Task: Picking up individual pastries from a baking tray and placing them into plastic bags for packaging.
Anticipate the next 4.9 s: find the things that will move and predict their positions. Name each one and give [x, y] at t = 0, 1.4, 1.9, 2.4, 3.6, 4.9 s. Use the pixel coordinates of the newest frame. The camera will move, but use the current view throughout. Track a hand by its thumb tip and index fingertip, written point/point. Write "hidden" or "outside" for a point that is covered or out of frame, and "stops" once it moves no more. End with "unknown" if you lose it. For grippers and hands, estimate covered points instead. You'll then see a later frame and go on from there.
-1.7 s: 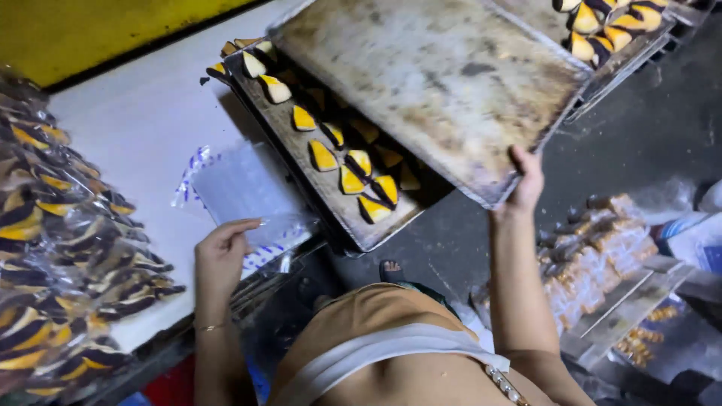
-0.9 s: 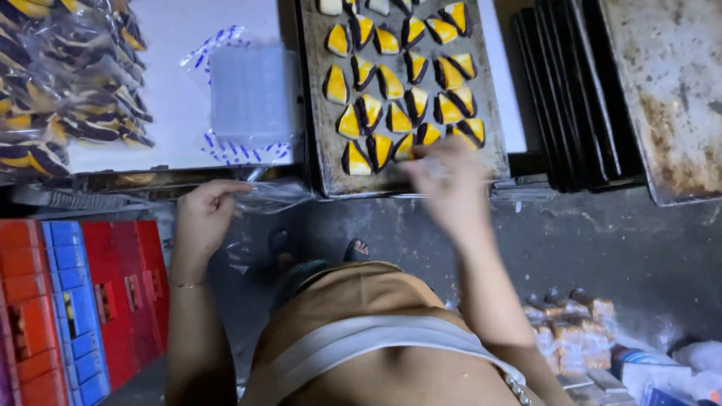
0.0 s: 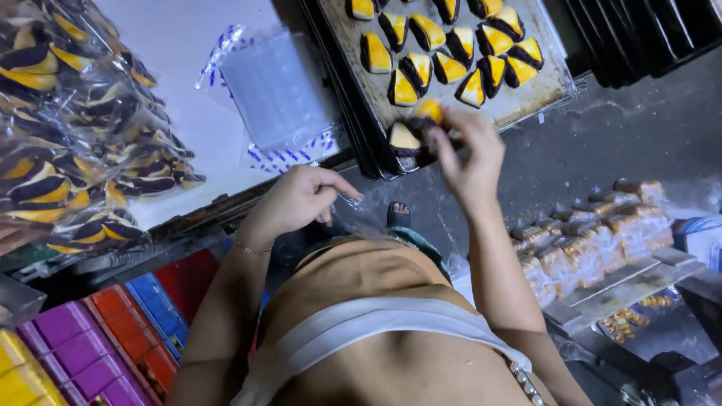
clear plastic bag: [367, 217] [346, 202] [322, 174] [338, 167] [364, 188] [224, 172]
yellow and brown pastry: [405, 138] [341, 224] [315, 199] [339, 182] [365, 214] hidden
yellow and brown pastry: [428, 112] [349, 242] [316, 215] [336, 196] [372, 228] hidden
yellow and brown pastry: [403, 89] [403, 89] [403, 89] [396, 157] [333, 193] hidden
yellow and brown pastry: [417, 72] [410, 66] [409, 53] [401, 140] [333, 202] hidden
yellow and brown pastry: [449, 69] [449, 69] [449, 69] [449, 69] [417, 86] hidden
left hand: [326, 192]/[354, 192] [335, 204]/[336, 207] [307, 173]/[304, 177] [342, 152]/[342, 142] [350, 196]/[357, 188] [223, 184]/[180, 151]
right hand: [428, 128]/[437, 108] [415, 120]/[410, 101] [408, 79]/[409, 51] [407, 155]/[414, 129] [421, 97]/[425, 67] [245, 136]/[248, 144]

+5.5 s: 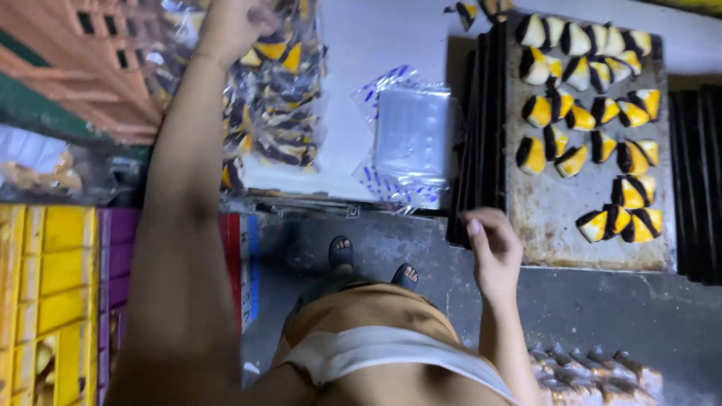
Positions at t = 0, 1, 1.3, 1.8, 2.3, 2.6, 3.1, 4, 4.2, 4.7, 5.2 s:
clear plastic bag: hidden [509, 260] [538, 350] [478, 330] [463, 269] [425, 217] [462, 248] [530, 307] [530, 275] [527, 304] [500, 282]
yellow and brown pastry: [530, 156] [530, 156] [530, 156] [530, 156] [530, 156] [535, 175] [544, 210] [547, 235] hidden hidden hidden
yellow and brown pastry: [572, 161] [572, 161] [572, 161] [572, 161] [572, 161] [572, 161] [572, 161] [544, 221] [532, 244] [499, 305] [458, 293]
left hand: [270, 24]/[275, 25] [511, 250]/[509, 247] [532, 301]/[525, 300] [490, 290]/[474, 293] [435, 240]/[429, 253] [407, 202]/[426, 198] [430, 231]/[459, 227] [497, 291]/[515, 272] [592, 315]/[603, 290] [522, 277]/[524, 295] [489, 270]/[483, 272]
right hand: [475, 220]/[467, 219] [520, 258]/[518, 248] [582, 318]/[543, 314] [514, 321]/[502, 302] [504, 247]/[513, 265] [520, 161]/[546, 133] [552, 227]/[557, 216] [562, 255]/[569, 239] [531, 302]/[523, 296] [551, 343]/[548, 331] [512, 319]/[516, 310]

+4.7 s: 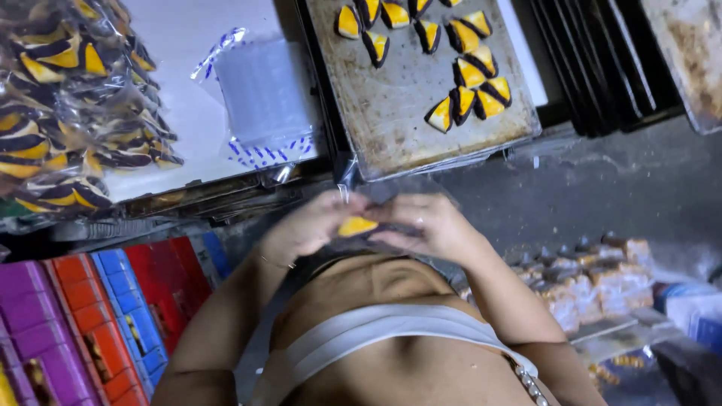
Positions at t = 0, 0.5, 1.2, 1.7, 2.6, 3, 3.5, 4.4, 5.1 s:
clear plastic bag: [359, 212] [344, 202] [313, 171] [329, 189] [370, 169] [333, 139] [360, 153] [401, 194] [385, 197]
yellow and brown pastry: hidden hidden [317, 189] [338, 211] [365, 183] hidden hidden [411, 219] [390, 218]
yellow and brown pastry: [357, 226] [327, 229] [308, 208] [332, 222] [363, 195] [327, 166] [356, 181] [408, 227] [388, 229]
yellow and brown pastry: [439, 115] [439, 115] [412, 130] [417, 133] [384, 170] [461, 117] [380, 155] [427, 168] [361, 167]
yellow and brown pastry: [463, 104] [463, 104] [463, 104] [421, 120] [387, 159] [483, 114] [389, 142] [430, 180] [364, 181]
left hand: [356, 190]/[376, 207] [348, 196]/[349, 201] [300, 165]/[307, 164] [318, 185]/[329, 179] [375, 143]/[381, 137] [331, 114]/[336, 115] [354, 125]/[361, 123] [439, 189]/[430, 160] [389, 187]/[378, 167]
right hand: [373, 240]/[368, 229] [334, 230]/[341, 221] [420, 141]/[436, 125] [422, 142]/[431, 125] [393, 162]/[396, 147] [469, 131]/[496, 109] [393, 154]/[406, 133] [442, 197]/[441, 191] [375, 188]/[372, 177]

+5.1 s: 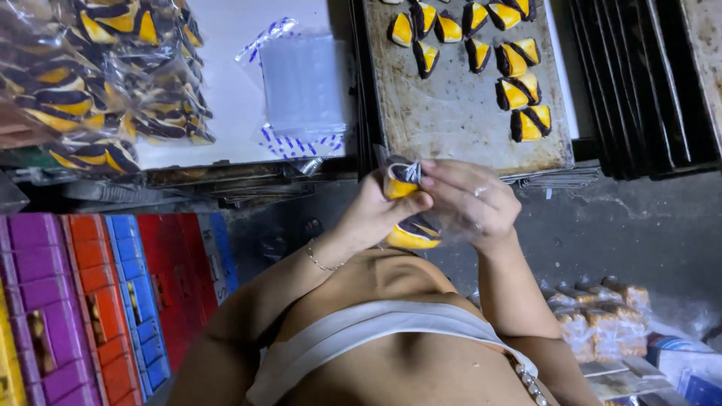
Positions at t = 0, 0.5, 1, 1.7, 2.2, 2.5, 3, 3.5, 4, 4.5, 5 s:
clear plastic bag: [423, 205] [319, 145] [340, 162] [378, 189] [410, 182] [383, 187] [259, 145] [141, 61] [125, 56] stops
clear plastic bag: hidden hidden hidden hidden hidden hidden hidden hidden [295, 84] [399, 200] [431, 273]
yellow and brown pastry: [417, 227] [306, 174] [328, 187] [375, 221] [401, 212] hidden hidden hidden hidden hidden hidden
yellow and brown pastry: [412, 237] [302, 184] [324, 197] [374, 231] [400, 222] [383, 220] [257, 181] hidden hidden hidden hidden
yellow and brown pastry: [403, 173] [288, 125] [309, 141] [345, 182] [377, 170] [356, 165] [201, 148] hidden hidden hidden hidden
yellow and brown pastry: [400, 186] [277, 136] [301, 153] [347, 198] [382, 186] [358, 181] [199, 161] hidden hidden hidden hidden
yellow and brown pastry: [448, 28] [446, 29] [454, 47] [474, 118] [486, 172] hidden hidden hidden hidden hidden hidden
yellow and brown pastry: [477, 54] [477, 54] [488, 49] [478, 108] [495, 159] hidden hidden hidden hidden hidden hidden
left hand: [425, 196]/[415, 174] [292, 139]/[313, 133] [316, 156]/[332, 149] [362, 191]/[372, 178] [402, 186]/[393, 169] [385, 176]/[374, 162] [226, 141]/[227, 123] [144, 50]/[144, 44] [325, 104]/[312, 88] [416, 205]/[395, 196] [452, 253]/[432, 244]
right hand: [422, 195]/[419, 183] [420, 87]/[422, 46] [481, 53]/[481, 49] [479, 120]/[485, 103] [486, 186]/[481, 146] [381, 201]/[380, 171] [268, 133]/[271, 121] [308, 140]/[304, 140] [371, 182]/[366, 177] [401, 203]/[414, 171] [447, 250]/[445, 254]

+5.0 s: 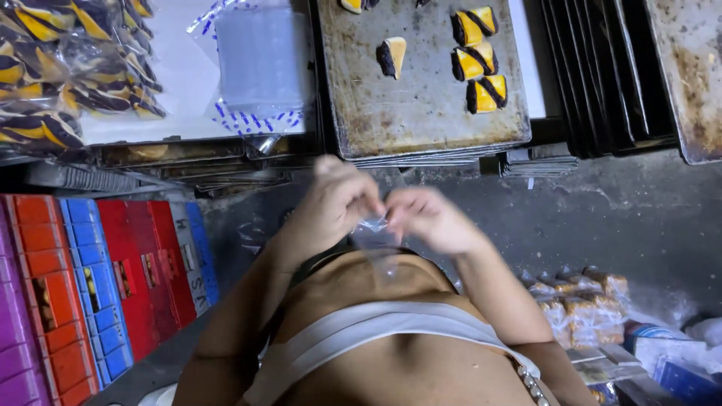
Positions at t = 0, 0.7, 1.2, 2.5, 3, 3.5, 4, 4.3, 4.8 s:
clear plastic bag: [378, 242] [294, 192] [297, 119] [311, 162] [303, 148] [358, 154] [310, 97] [282, 113] [302, 147]
yellow and brown pastry: [391, 56] [391, 56] [347, 58] [311, 184] [319, 175] [348, 173] [302, 150] [274, 136] [307, 182]
yellow and brown pastry: [481, 97] [456, 99] [351, 39] [304, 198] [312, 187] [337, 184] [287, 137] [263, 147] [299, 196]
yellow and brown pastry: [495, 89] [495, 89] [495, 89] [495, 89] [439, 84] [339, 143] [275, 83] [239, 95] [268, 148]
yellow and brown pastry: [467, 64] [467, 64] [467, 64] [447, 90] [432, 96] [360, 82] [277, 67] [247, 79] [274, 133]
yellow and brown pastry: [483, 58] [483, 58] [483, 58] [483, 58] [483, 58] [483, 58] [483, 58] [444, 73] [445, 82]
yellow and brown pastry: [483, 20] [483, 20] [483, 20] [483, 20] [483, 20] [483, 20] [483, 20] [483, 20] [500, 12]
left hand: [385, 213]/[369, 206] [261, 168]/[284, 161] [266, 106]/[294, 91] [306, 160]/[309, 159] [292, 138]/[316, 141] [350, 119]/[357, 118] [291, 79]/[305, 86] [250, 93]/[274, 103] [284, 142]/[304, 145]
right hand: [389, 215]/[388, 220] [462, 109]/[458, 81] [355, 61]/[363, 27] [448, 90]/[444, 70] [446, 98]/[457, 77] [349, 146]/[343, 136] [436, 81]/[436, 33] [443, 78]/[444, 56] [494, 31]/[489, 2]

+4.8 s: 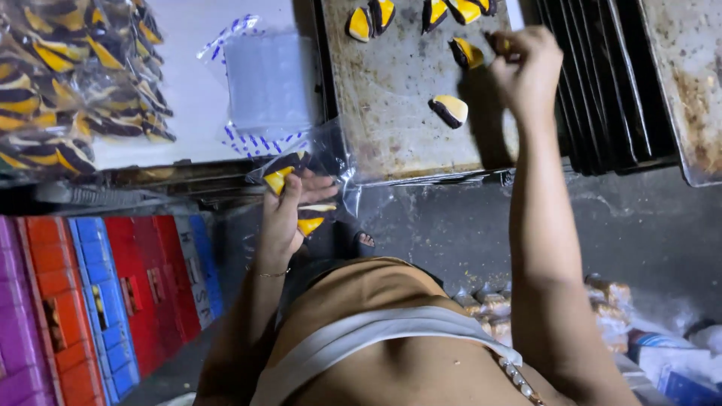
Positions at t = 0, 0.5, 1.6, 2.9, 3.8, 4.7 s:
clear plastic bag: [310, 175] [371, 167] [267, 156] [91, 78] stops
clear plastic bag: hidden hidden hidden [266, 97] [303, 185] [278, 159]
yellow and brown pastry: [316, 210] [365, 207] hidden hidden hidden hidden
yellow and brown pastry: [309, 224] [361, 220] hidden hidden hidden hidden
yellow and brown pastry: [279, 178] [334, 170] hidden hidden hidden hidden
yellow and brown pastry: [284, 165] [334, 160] hidden hidden hidden hidden
yellow and brown pastry: [449, 111] [463, 146] hidden hidden hidden hidden
yellow and brown pastry: [502, 45] [458, 127] hidden hidden hidden hidden
yellow and brown pastry: [359, 24] [359, 24] [359, 24] [359, 24] [359, 24] [387, 99]
yellow and brown pastry: [382, 12] [382, 12] [382, 12] [382, 12] [382, 12] [407, 103]
left hand: [295, 174]/[313, 175] [348, 167]/[357, 163] [258, 172]/[251, 142] [284, 108]/[278, 111] [270, 159]/[274, 163] [243, 150]/[266, 145]
right hand: [496, 64]/[491, 37] [462, 118]/[464, 112] [278, 130]/[277, 140] [330, 167]/[324, 165] [330, 123]/[327, 132] [387, 111]/[402, 103]

